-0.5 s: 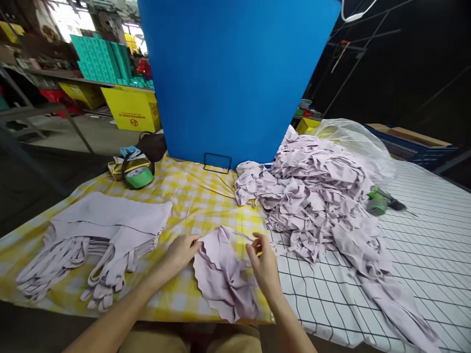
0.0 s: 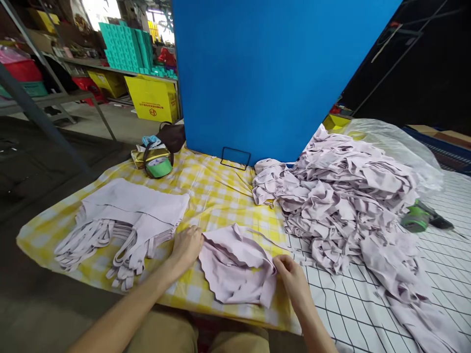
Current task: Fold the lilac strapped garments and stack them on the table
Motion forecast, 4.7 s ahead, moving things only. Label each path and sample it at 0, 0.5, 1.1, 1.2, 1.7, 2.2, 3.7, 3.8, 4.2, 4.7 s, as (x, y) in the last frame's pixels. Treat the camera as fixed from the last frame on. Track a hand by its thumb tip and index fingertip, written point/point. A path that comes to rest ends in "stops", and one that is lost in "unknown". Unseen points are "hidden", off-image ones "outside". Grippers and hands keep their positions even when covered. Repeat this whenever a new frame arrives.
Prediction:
lilac strapped garment: (235, 265) (229, 270) (241, 261) (244, 265) (240, 269) (239, 265) (233, 250) (233, 249) (218, 258) (207, 274)
left hand: (198, 236)/(202, 235) (236, 251)/(242, 254) (221, 227)/(221, 229) (228, 241)/(227, 233) (244, 266)/(249, 254) (247, 241)/(245, 250) (205, 251)/(197, 254) (208, 257)/(200, 259) (202, 248)/(201, 253) (240, 249)/(217, 255)
right hand: (273, 258)/(274, 263) (248, 261)/(245, 254) (285, 265)/(280, 265) (280, 261)/(276, 255) (247, 259)/(245, 265) (258, 248)/(248, 248) (226, 291)/(219, 293) (223, 267)/(218, 274) (221, 263)/(225, 274) (237, 248)/(232, 246)

